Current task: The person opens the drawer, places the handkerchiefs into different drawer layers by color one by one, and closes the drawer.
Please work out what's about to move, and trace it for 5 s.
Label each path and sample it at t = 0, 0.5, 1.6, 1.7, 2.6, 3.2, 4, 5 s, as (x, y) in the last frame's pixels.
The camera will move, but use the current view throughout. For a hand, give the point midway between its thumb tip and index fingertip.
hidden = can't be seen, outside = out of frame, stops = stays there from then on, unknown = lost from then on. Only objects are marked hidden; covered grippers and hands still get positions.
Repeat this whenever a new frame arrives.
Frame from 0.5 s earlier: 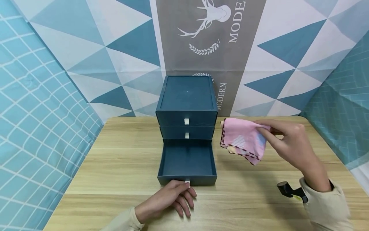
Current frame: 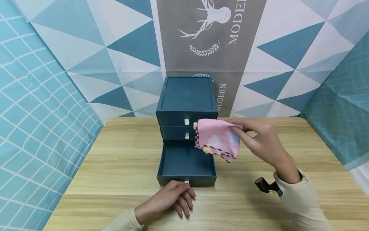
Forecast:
pink folded handkerchief: (217, 139) (199, 145) (183, 160) (184, 160) (185, 163) stops
right hand: (228, 129) (207, 136) (188, 148) (188, 148) (188, 152) (189, 151) (200, 133) (208, 110)

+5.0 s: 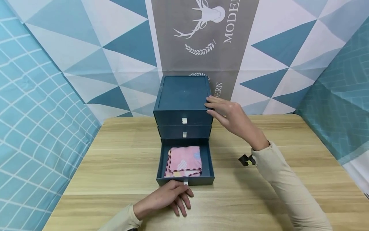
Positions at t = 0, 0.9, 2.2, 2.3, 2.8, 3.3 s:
dark teal drawer with white tab: (185, 164) (184, 162) (185, 152) (185, 150) (186, 146) (186, 142)
left hand: (188, 195) (186, 191) (187, 167) (187, 165) (189, 157) (189, 150)

